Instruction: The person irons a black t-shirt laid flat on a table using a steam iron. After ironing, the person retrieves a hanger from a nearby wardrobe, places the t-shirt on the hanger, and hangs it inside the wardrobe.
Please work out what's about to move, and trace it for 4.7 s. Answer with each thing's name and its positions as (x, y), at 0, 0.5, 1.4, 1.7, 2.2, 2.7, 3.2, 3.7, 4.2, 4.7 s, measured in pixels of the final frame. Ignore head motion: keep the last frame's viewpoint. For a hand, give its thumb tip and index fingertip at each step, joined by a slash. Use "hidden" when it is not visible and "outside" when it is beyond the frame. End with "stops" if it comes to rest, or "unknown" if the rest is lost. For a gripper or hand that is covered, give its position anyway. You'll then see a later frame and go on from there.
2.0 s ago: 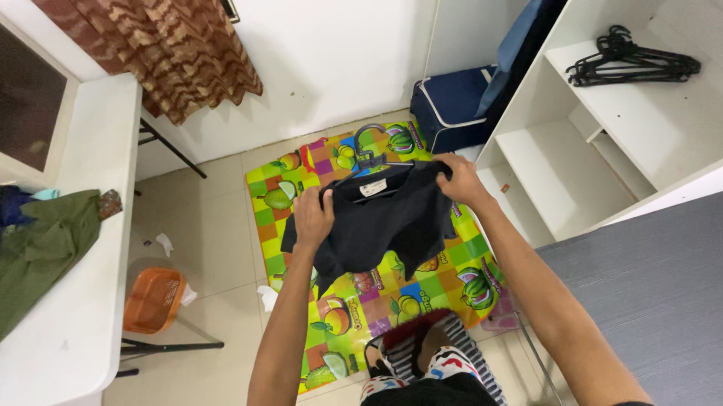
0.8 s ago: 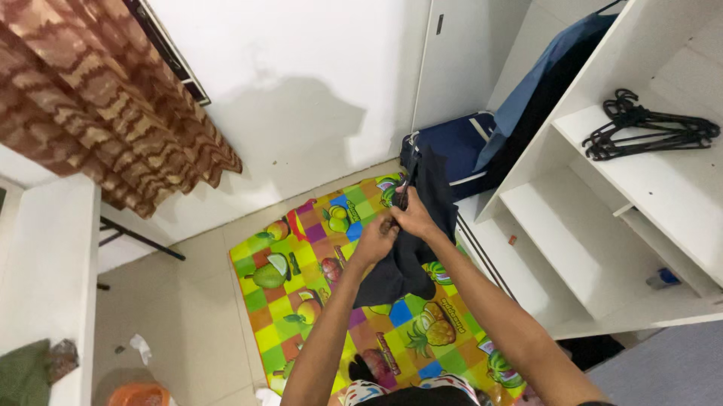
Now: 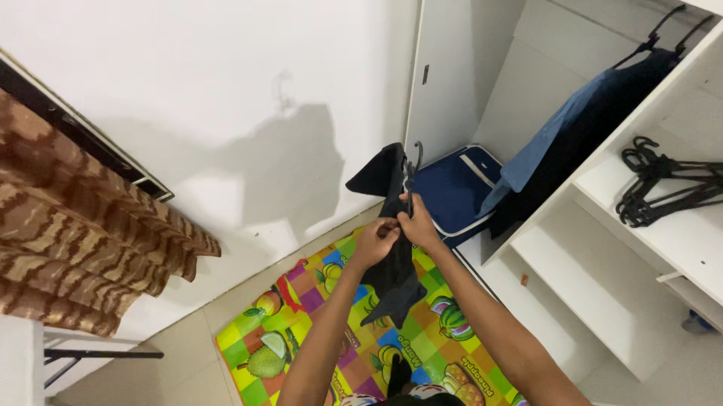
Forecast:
black t-shirt: (392, 242) (402, 192) (401, 156) (409, 151) (407, 157) (418, 155) (446, 176) (487, 180) (493, 183) (533, 151)
black plastic hanger: (410, 180) (413, 132) (433, 109) (438, 107) (443, 114) (457, 118) (497, 135) (539, 145) (551, 146) (619, 89)
left hand: (398, 231)/(396, 224) (396, 175)/(400, 169) (413, 146)/(420, 141) (421, 141)/(425, 139) (432, 139)/(436, 140) (441, 142)/(446, 142) (474, 154)/(481, 153) (502, 165)/(517, 164) (514, 169)/(529, 167) (571, 121)/(592, 112)
right hand: (403, 217)/(405, 200) (405, 171)/(408, 156) (420, 145)/(431, 134) (425, 140)/(436, 129) (429, 148)/(442, 138) (437, 151)/(452, 143) (470, 165)/(488, 154) (512, 171)/(529, 160) (523, 170)/(539, 163) (587, 117)/(610, 107)

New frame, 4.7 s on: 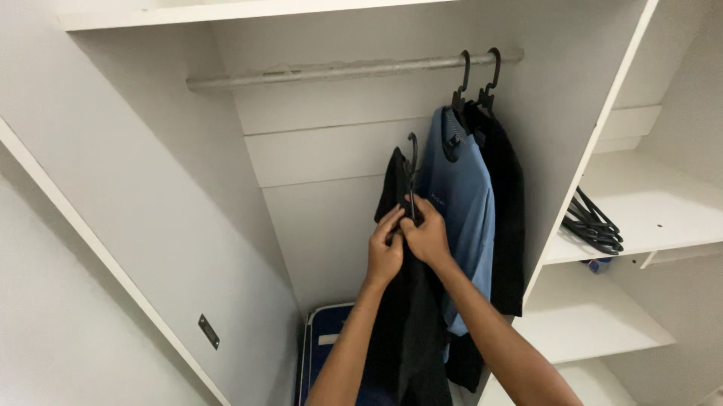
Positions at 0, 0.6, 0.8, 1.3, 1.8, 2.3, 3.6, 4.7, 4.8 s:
black t-shirt: (409, 291) (411, 228) (411, 219) (413, 230) (404, 223) (403, 285) (389, 339) hidden hidden
black plastic hanger: (411, 180) (419, 120) (418, 100) (409, 102) (410, 116) hidden hidden hidden hidden
left hand: (398, 233)/(403, 211) (408, 187)/(409, 161) (414, 172)/(415, 150) (417, 174)/(416, 152) (413, 229)/(412, 215) outside/(423, 405) outside outside outside
right hand: (407, 218)/(410, 195) (415, 155)/(419, 138) (416, 128)/(419, 115) (408, 120)/(410, 127) (410, 203)/(429, 172) (411, 343)/(424, 329) outside outside outside

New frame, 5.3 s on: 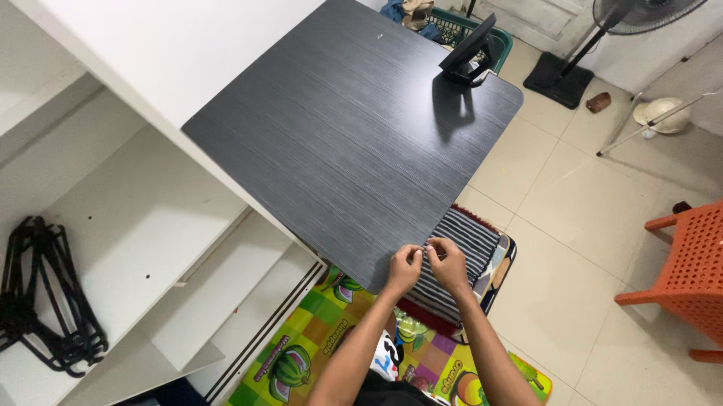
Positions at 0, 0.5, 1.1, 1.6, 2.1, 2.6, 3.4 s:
left hand: (419, 251)/(420, 248) (415, 170)/(416, 168) (433, 110)/(433, 109) (458, 38)/(455, 38) outside outside outside
right hand: (429, 247)/(430, 241) (431, 169)/(430, 164) (455, 95)/(452, 92) (474, 24)/(470, 23) outside outside outside

